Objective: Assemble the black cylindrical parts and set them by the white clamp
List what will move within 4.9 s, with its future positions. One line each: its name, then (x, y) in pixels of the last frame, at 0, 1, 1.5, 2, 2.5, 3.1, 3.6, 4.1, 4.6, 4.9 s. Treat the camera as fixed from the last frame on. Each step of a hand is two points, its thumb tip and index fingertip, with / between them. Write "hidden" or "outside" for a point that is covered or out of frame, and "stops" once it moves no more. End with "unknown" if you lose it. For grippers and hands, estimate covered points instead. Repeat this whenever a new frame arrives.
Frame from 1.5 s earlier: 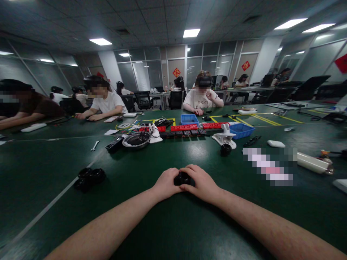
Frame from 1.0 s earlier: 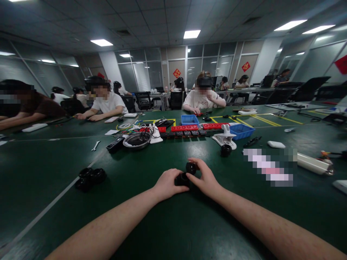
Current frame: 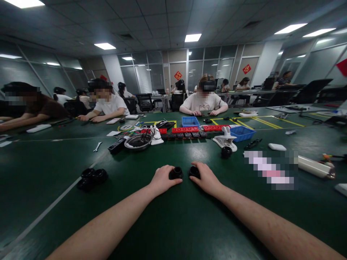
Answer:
black cylindrical connector body: (176, 173) (187, 195) (185, 185) (190, 192) (197, 196) (228, 175) (239, 158) (239, 155) stops
left hand: (182, 181)/(177, 172) (193, 212)/(189, 191) (191, 195)/(181, 184) (183, 200)/(182, 169) unknown
right hand: (192, 178)/(191, 165) (194, 174)/(191, 174) (185, 194)/(188, 183) (196, 202)/(190, 190) (205, 209)/(193, 194) (233, 182)/(227, 174) (233, 160)/(244, 164) (233, 156)/(243, 162) (233, 154)/(240, 162) (207, 161)/(209, 157)

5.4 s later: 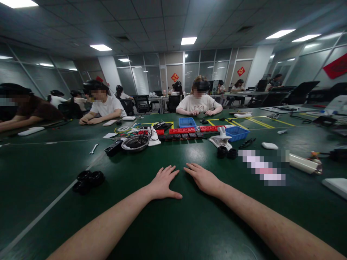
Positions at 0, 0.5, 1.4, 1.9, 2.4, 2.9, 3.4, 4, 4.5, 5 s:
black ring cap: hidden hidden (200, 172) (227, 157) (252, 143) (240, 146) (234, 150) stops
right hand: (195, 176)/(184, 168) (195, 176)/(184, 170) (208, 178)/(194, 175) unknown

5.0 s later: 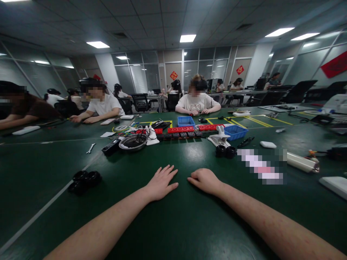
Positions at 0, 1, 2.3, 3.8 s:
black cylindrical connector with cap: (80, 176) (79, 177) (104, 162) (131, 190)
left hand: (179, 185)/(179, 171) (79, 176)/(78, 172) (109, 160)/(101, 164) (133, 196)/(138, 182)

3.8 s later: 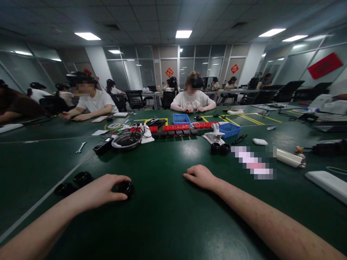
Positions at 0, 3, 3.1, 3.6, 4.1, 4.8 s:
black cylindrical connector with cap: (125, 190) (182, 194) (177, 186) stops
left hand: (127, 196)/(132, 182) (187, 207)/(186, 191) (183, 195)/(183, 183) (181, 204)/(177, 175) (179, 199)/(177, 181) (179, 199)/(174, 184)
right hand: (185, 175)/(191, 180) (202, 165)/(197, 159) (193, 166)/(190, 162) (189, 164)/(183, 161) (183, 189)/(176, 172) (177, 193)/(173, 178)

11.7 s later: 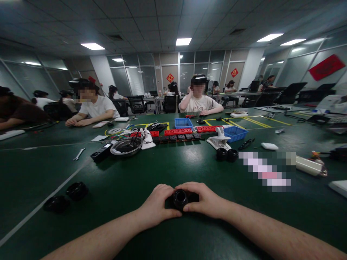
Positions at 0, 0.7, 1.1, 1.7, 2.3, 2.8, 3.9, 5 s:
left hand: (182, 215)/(180, 198) (182, 216)/(178, 199) (182, 216)/(179, 199) (184, 212)/(173, 201) (184, 212)/(176, 200) (182, 215)/(176, 201) (182, 212)/(177, 197) (177, 210)/(176, 180)
right hand: (185, 211)/(175, 191) (185, 212)/(175, 190) (184, 212)/(175, 191) (180, 211)/(183, 193) (182, 207)/(181, 177) (185, 209)/(175, 188) (184, 204)/(175, 187) (186, 197)/(182, 178)

